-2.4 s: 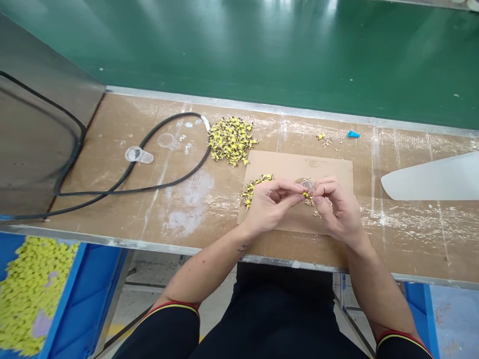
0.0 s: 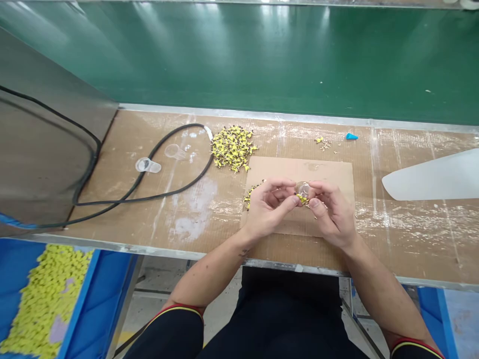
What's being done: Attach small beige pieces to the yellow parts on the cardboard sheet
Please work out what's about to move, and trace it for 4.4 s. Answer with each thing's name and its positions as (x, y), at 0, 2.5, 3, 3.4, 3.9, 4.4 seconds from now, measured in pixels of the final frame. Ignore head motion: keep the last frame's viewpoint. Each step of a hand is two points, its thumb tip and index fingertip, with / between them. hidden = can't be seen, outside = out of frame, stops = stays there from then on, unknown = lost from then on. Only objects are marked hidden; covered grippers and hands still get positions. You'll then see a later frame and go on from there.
right hand: (310, 201)/(306, 187) (339, 191)/(336, 194) (337, 188)/(335, 192) (340, 183)/(333, 185) (344, 180)/(338, 179) (333, 182)/(333, 184)

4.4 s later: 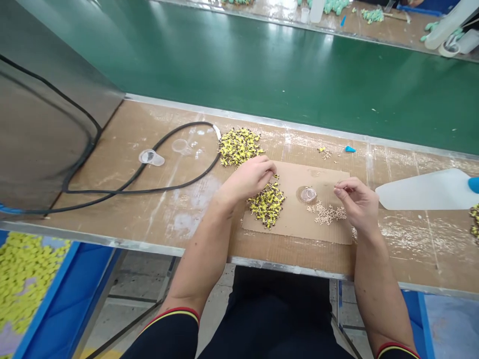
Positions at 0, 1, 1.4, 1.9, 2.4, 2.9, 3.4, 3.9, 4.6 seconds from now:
small yellow and black part: hidden hidden hidden (280, 174) (290, 176) (316, 195) (318, 196) stops
small beige piece: (335, 186) (327, 190) (313, 192) (312, 192) (322, 191) (324, 196) (320, 196) hidden hidden
left hand: (270, 172)/(274, 178) (276, 171)/(285, 174) (279, 174)/(287, 178) (274, 175)/(285, 177) (286, 176)/(293, 177) (313, 195)/(317, 196) (322, 198)/(317, 192) (318, 198)/(322, 196) (318, 200)/(323, 199)
right hand: (335, 187)/(335, 189) (329, 189)/(326, 193) (318, 190)/(313, 193) (315, 192)/(311, 194) (325, 190)/(322, 192) (329, 199)/(327, 199) (322, 199)/(319, 200) stops

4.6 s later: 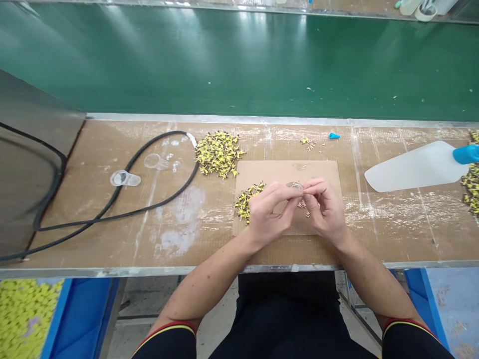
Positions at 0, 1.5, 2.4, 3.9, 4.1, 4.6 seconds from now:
left hand: (301, 198)/(305, 198) (257, 184)/(267, 182) (256, 184)/(264, 186) (263, 190)/(266, 196) (264, 190)/(271, 191) (263, 189)/(264, 195)
right hand: (303, 196)/(301, 197) (318, 194)/(312, 196) (315, 196)/(311, 203) (324, 188)/(319, 193) (325, 186)/(322, 191) (327, 186)/(325, 191)

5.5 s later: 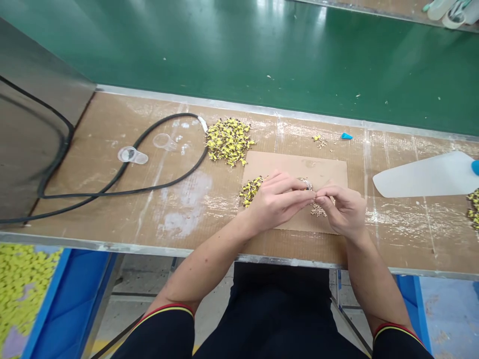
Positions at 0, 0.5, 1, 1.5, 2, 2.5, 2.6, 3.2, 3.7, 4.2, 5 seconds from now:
small yellow and black part: hidden (311, 193) (312, 195) (312, 193) (283, 163) (288, 172) (294, 178) (311, 192) (316, 194) stops
small beige piece: (315, 198) (313, 195) (313, 195) (315, 194) (308, 185) (320, 187) (321, 187) (324, 192) hidden hidden hidden
left hand: (314, 200)/(314, 196) (314, 195)/(312, 195) (311, 195)/(310, 197) (308, 193)/(311, 195) (277, 167)/(290, 151) (289, 177)/(292, 171) (300, 184)/(298, 176) (315, 195)/(314, 189) (321, 196)/(316, 195) (321, 197)/(316, 195) (315, 196)/(314, 196)
right hand: (314, 197)/(313, 202) (314, 197)/(311, 199) (313, 198)/(309, 198) (317, 196)/(315, 200) (311, 187)/(309, 193) (322, 187)/(321, 194) (324, 188)/(323, 193) (327, 190)/(326, 197) (321, 195)/(321, 201) (316, 195)/(318, 199) (319, 198)/(319, 195)

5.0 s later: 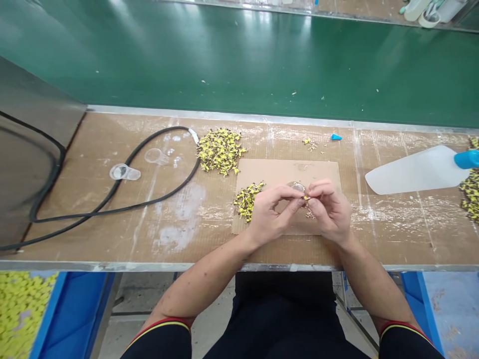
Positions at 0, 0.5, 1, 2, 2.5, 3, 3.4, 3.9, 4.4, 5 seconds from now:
left hand: (305, 200)/(305, 200) (204, 146)/(203, 147) (199, 144)/(204, 142) (264, 185)/(272, 181) (263, 181)/(270, 180) (261, 177)/(266, 177) (261, 183)/(265, 182) stops
right hand: (309, 202)/(309, 199) (333, 194)/(332, 184) (348, 181)/(344, 181) (323, 199)/(319, 199) (325, 200)/(323, 205) (341, 201)/(341, 206) (345, 202)/(338, 202) (352, 208)/(346, 208) (346, 205)/(338, 203) (345, 199)/(342, 195)

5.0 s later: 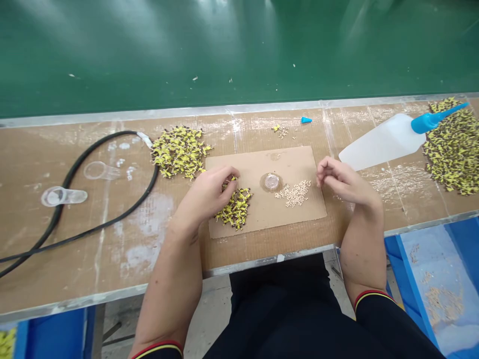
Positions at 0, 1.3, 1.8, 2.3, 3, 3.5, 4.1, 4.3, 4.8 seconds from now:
right hand: (320, 183)/(316, 179) (308, 204)/(301, 205) (309, 204)/(308, 204) (303, 215)/(298, 214) (299, 216)/(295, 216) (304, 215)/(300, 215) (303, 216)/(297, 214) (304, 212)/(299, 211) (302, 207)/(297, 206)

